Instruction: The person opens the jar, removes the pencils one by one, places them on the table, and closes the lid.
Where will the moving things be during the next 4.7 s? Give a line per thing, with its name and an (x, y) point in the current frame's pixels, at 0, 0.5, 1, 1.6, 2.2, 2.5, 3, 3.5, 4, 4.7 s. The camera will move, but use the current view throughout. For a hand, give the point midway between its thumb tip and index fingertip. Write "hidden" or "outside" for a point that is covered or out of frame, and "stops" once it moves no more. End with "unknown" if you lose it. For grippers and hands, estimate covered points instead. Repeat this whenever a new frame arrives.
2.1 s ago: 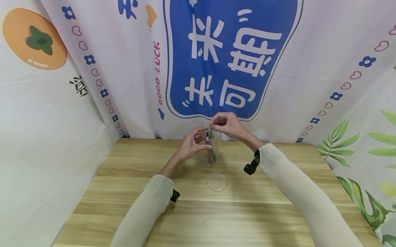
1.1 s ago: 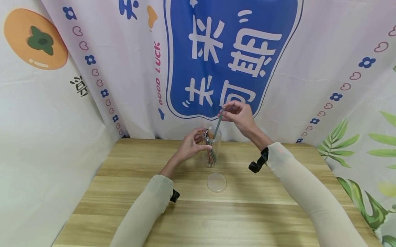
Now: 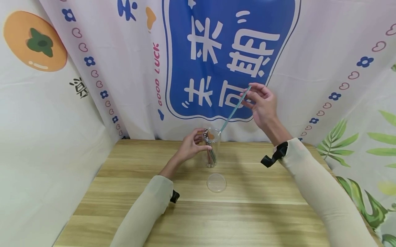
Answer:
teal pencil: (235, 110) (244, 125) (246, 143) (243, 161) (241, 168) (240, 169) (239, 171) (238, 174) stops
right hand: (241, 88) (245, 100) (243, 119) (238, 139) (236, 146) (235, 147) (234, 150) (231, 155) (229, 156) (228, 158)

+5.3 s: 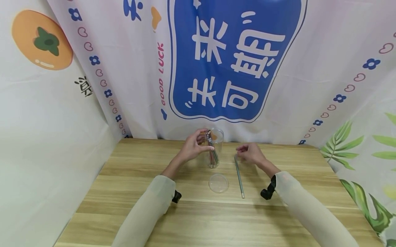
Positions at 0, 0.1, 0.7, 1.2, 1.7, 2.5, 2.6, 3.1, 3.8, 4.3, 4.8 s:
dark blue pencil: hidden hidden hidden hidden hidden hidden hidden hidden (211, 144) (213, 140) (214, 134)
right hand: (231, 152) (230, 149) (223, 133) (212, 128) (207, 132) (205, 134) (205, 134) (205, 135) (205, 132) (209, 127) (214, 119)

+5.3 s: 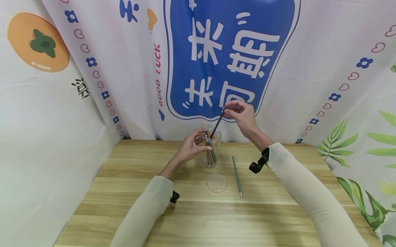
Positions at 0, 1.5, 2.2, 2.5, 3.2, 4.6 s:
dark blue pencil: (215, 127) (239, 128) (244, 152) (245, 158) (244, 169) (242, 172)
right hand: (219, 108) (240, 102) (239, 127) (239, 135) (239, 147) (234, 151)

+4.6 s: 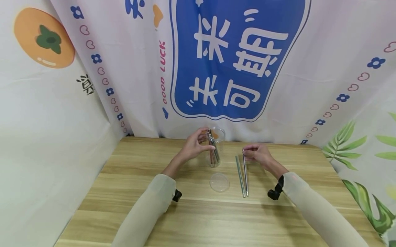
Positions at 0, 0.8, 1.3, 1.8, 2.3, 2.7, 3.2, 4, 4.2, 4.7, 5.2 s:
right hand: (238, 151) (236, 154) (235, 155) (234, 156) (234, 156) (233, 157) (235, 156) (229, 140) (228, 136) (222, 131) (212, 131)

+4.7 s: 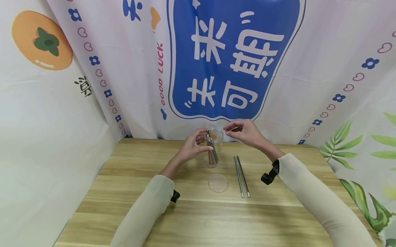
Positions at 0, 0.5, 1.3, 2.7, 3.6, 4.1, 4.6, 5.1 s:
red pencil: hidden hidden hidden hidden (211, 145) (213, 142) (213, 139) (215, 133)
right hand: (220, 131) (210, 132) (203, 136) (204, 136) (205, 132) (207, 129) (208, 125) (213, 116)

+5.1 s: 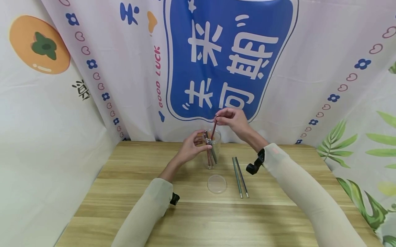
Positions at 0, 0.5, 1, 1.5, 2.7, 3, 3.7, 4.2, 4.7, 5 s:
red pencil: (213, 134) (218, 128) (224, 121) (234, 117) (248, 152) (250, 160) (250, 171) stops
right hand: (210, 117) (219, 108) (230, 101) (242, 96) (244, 128) (245, 136) (244, 148) (244, 149) (243, 149) (240, 150)

